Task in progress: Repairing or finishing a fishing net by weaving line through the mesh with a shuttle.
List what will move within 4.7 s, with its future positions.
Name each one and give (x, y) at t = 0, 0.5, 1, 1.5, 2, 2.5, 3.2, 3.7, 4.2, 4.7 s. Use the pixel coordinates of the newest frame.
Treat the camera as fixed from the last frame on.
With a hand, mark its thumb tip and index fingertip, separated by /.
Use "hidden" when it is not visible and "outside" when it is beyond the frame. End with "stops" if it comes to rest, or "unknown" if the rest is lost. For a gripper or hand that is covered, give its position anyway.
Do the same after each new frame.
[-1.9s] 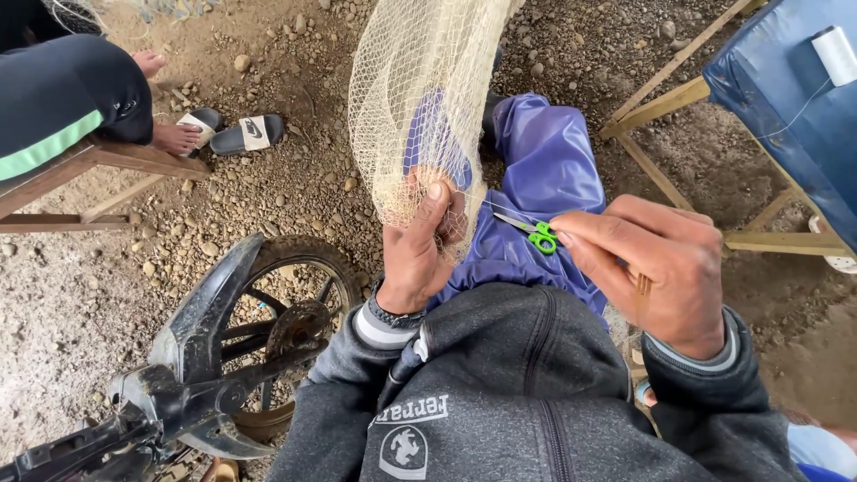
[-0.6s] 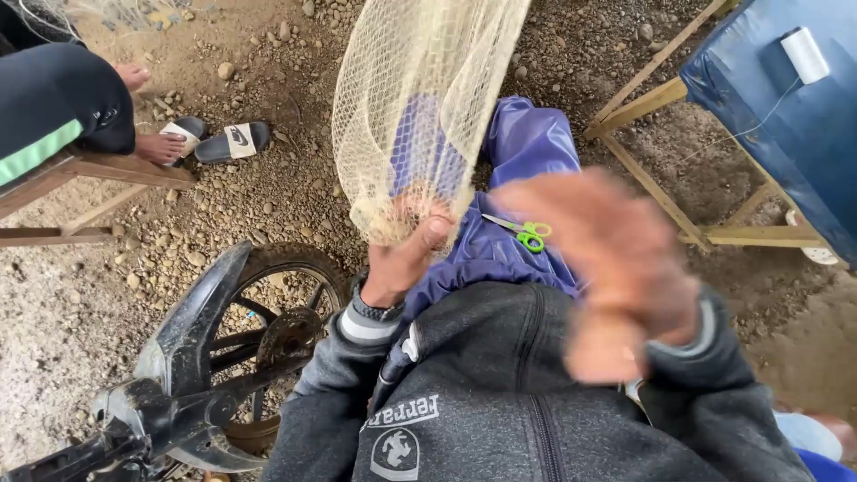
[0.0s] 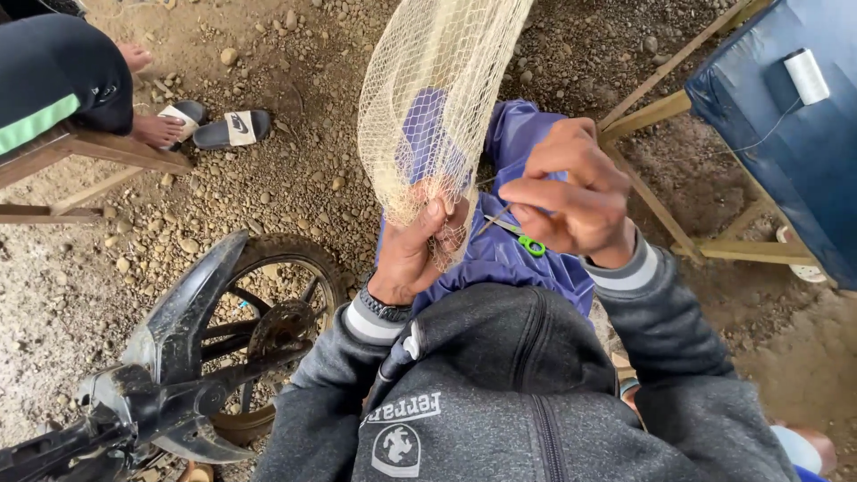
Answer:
cream fishing net: (433, 107) (437, 112) (438, 109) (437, 112) (430, 118) (419, 120) (408, 124) (401, 121) (411, 120) (413, 114)
pointed netting shuttle with line: (498, 217) (482, 190) (575, 255) (740, 370) (620, 314) (561, 287) (502, 169) (451, 176) (439, 201) (662, 283)
left hand: (448, 193)/(453, 209) (454, 208)/(457, 221) (443, 211)/(445, 219) (459, 225)/(460, 200) (454, 216)/(453, 210) (433, 174)/(445, 196) (408, 208)/(413, 198) (413, 223)/(403, 189) (427, 219)/(427, 188) (398, 219)/(429, 185)
right hand: (518, 206)/(504, 195) (491, 188)/(478, 177) (446, 222)/(426, 209) (756, 396)/(697, 348) (579, 282)/(578, 241) (539, 275)/(513, 255) (497, 172)/(495, 161) (448, 174)/(443, 169) (440, 210)/(427, 192) (722, 317)/(679, 307)

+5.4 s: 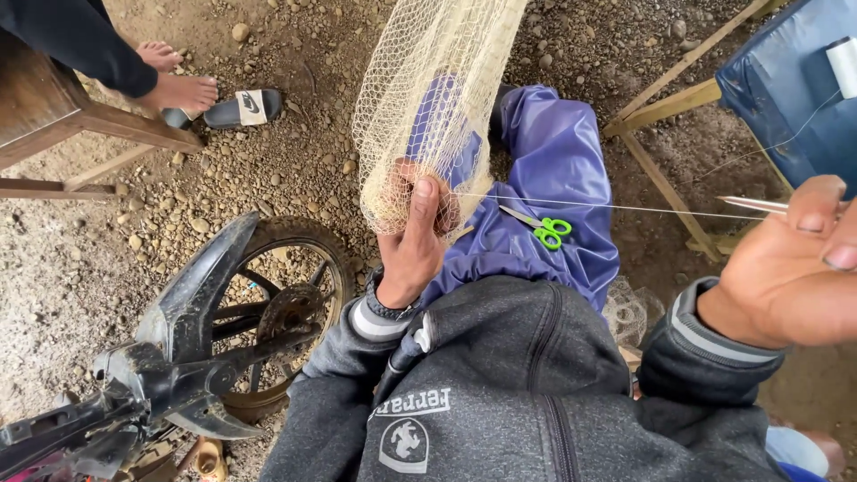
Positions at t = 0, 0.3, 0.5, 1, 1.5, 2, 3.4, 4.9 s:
pointed netting shuttle with line: (790, 210) (777, 240) (796, 247) (802, 259) (799, 265) (804, 262) (490, 253) (480, 252)
left hand: (392, 230)/(441, 184) (414, 226)/(428, 192) (415, 227)/(425, 194) (408, 233)/(413, 188) (412, 226)/(412, 189) (407, 235)/(413, 190) (421, 221)/(431, 189) (401, 280)/(399, 248)
right hand: outside (849, 267)/(774, 235) outside/(785, 252) outside/(791, 264) outside/(807, 255) outside/(794, 262) (490, 250)/(484, 243) (480, 240)/(469, 229)

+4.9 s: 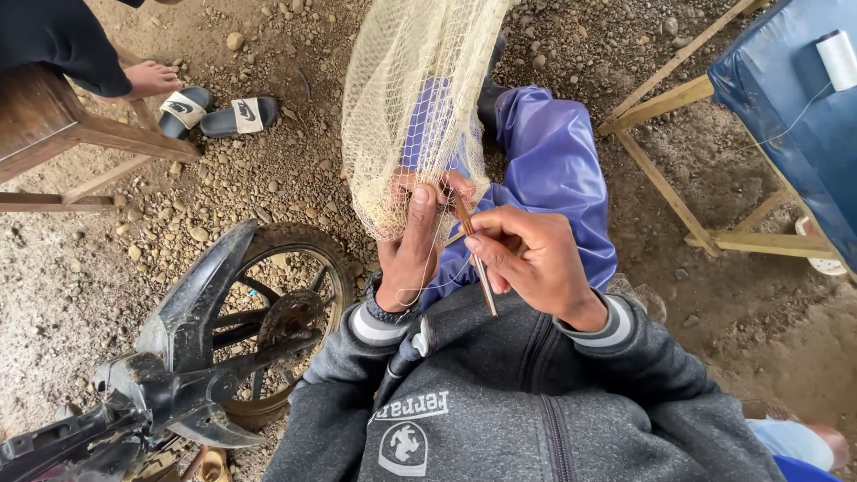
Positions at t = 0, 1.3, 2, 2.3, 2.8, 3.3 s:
cream fishing net: (418, 112) (437, 114) (423, 119) (419, 121) (429, 125) (428, 127)
pointed netting shuttle with line: (475, 254) (475, 224) (734, 89) (788, 75) (635, 134) (500, 187)
left hand: (399, 283)/(396, 251) (446, 248)/(447, 201) (400, 233)/(441, 206) (395, 236)/(444, 207) (421, 239)/(425, 212) (440, 238)/(426, 216)
right hand: (475, 242)/(464, 231) (488, 211)/(486, 160) (799, 66)/(780, 64) outside (693, 61)/(661, 76) (496, 183)/(496, 179)

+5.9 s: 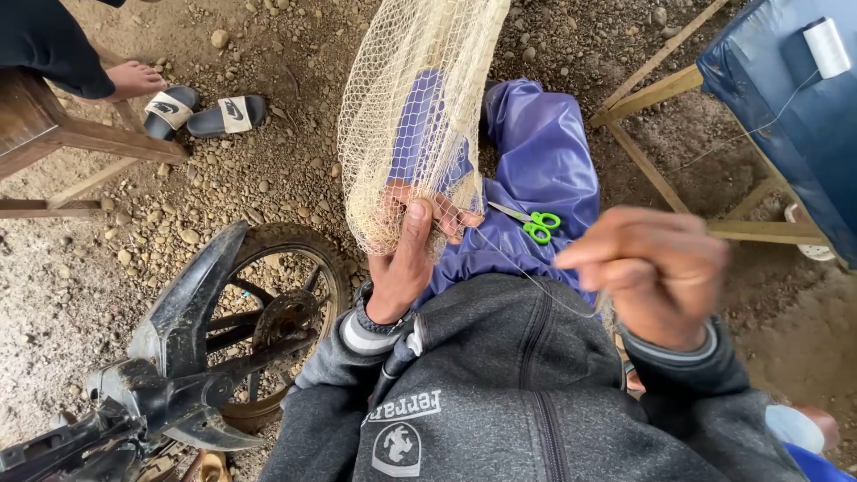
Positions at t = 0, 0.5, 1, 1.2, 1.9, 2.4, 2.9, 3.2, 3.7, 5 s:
cream fishing net: (416, 118) (421, 119) (421, 121) (426, 122) (423, 123) (414, 118) (413, 115) (412, 117) (407, 117) (387, 109)
pointed netting shuttle with line: (603, 295) (499, 278) (492, 267) (471, 244) (493, 191) (744, 126) (756, 177) (689, 209) (648, 207) (476, 147)
left hand: (396, 253)/(425, 211) (419, 236)/(448, 205) (420, 239)/(450, 212) (423, 238)/(452, 214) (422, 229)/(445, 211) (389, 240)/(411, 211) (386, 237)/(401, 202) (387, 245)/(403, 200) (461, 267)/(399, 193) (322, 177)/(338, 198)
right hand: (611, 266)/(564, 255) (485, 257)/(490, 285) (478, 245)/(483, 238) (464, 236)/(481, 183) (529, 139)/(511, 142) outside/(813, 89) (813, 156)/(761, 160) (711, 196)/(665, 199) (657, 206)/(609, 201) (457, 157)/(450, 146)

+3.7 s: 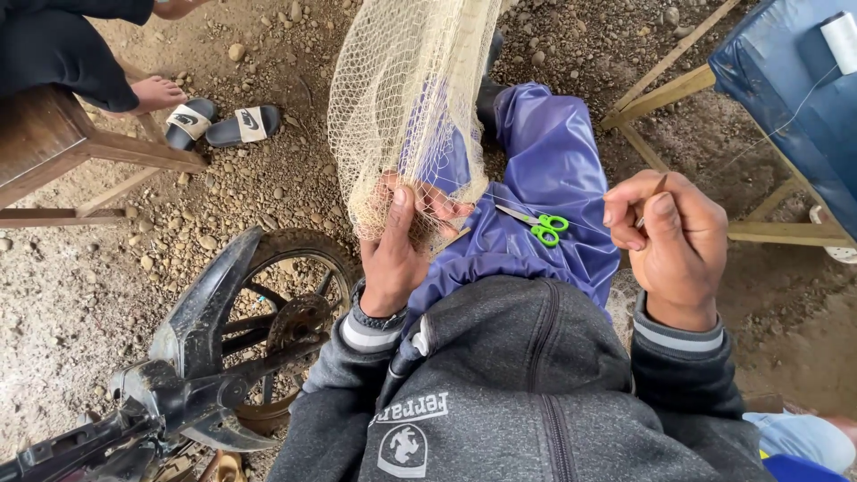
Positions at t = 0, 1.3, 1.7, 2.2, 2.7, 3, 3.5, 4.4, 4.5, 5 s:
cream fishing net: (411, 118) (389, 109) (418, 115) (426, 119) stops
pointed netting shuttle with line: (651, 201) (478, 145) (548, 188) (559, 200) (562, 207) stops
left hand: (467, 266)/(404, 193) (326, 176)/(341, 196) (328, 173)/(342, 194) (329, 175)/(348, 191) (330, 179)/(352, 199) (326, 180)/(348, 195) (333, 180)/(357, 189) (342, 182)/(365, 181) (343, 183)/(366, 180) (348, 182)/(370, 174)
right hand: (659, 199)/(611, 196) (460, 155)/(453, 145) (532, 179)/(531, 177) (543, 195)/(551, 195) (546, 203)/(552, 202) (548, 203)/(552, 203) (547, 206)/(550, 202) stops

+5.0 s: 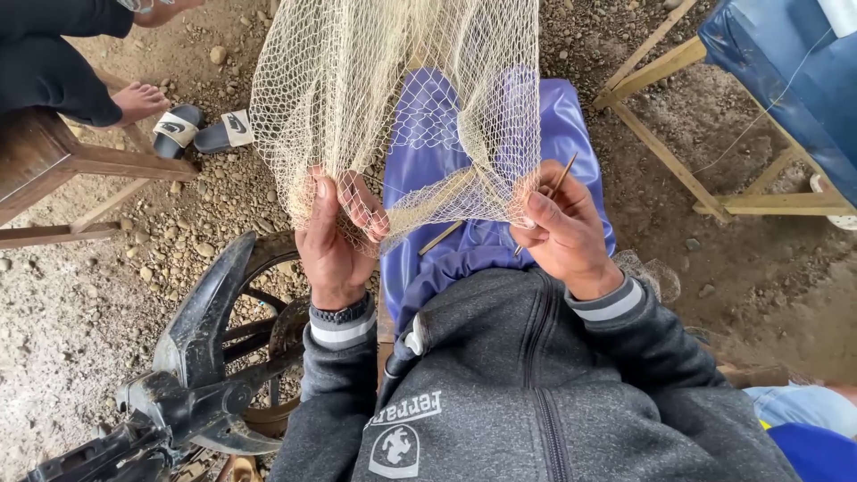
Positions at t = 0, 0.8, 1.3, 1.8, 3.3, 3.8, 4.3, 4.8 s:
cream fishing net: (402, 118) (405, 97) (342, 114) (340, 105) (342, 118) (349, 115) (356, 111) (357, 99)
pointed netting shuttle with line: (546, 202) (564, 188) (555, 123) hidden hidden hidden hidden (446, 224)
flat bamboo gauge stick: (441, 237) (441, 237) (441, 237) (441, 237) (406, 193) (396, 187) (442, 194) (424, 190)
left hand: (330, 185)/(352, 176) (330, 163)/(349, 161) (369, 166)/(367, 157) (385, 193)/(349, 155) (379, 201)/(368, 187) (380, 198)/(377, 190) (380, 194)/(386, 194) (377, 175)/(409, 185)
right hand: (530, 195)/(531, 191) (545, 180)/(545, 177) (550, 102)/(533, 106) (465, 231)/(456, 223) (423, 200)/(406, 204) (406, 182)/(389, 190) (440, 173)/(413, 177) (505, 242)/(491, 243)

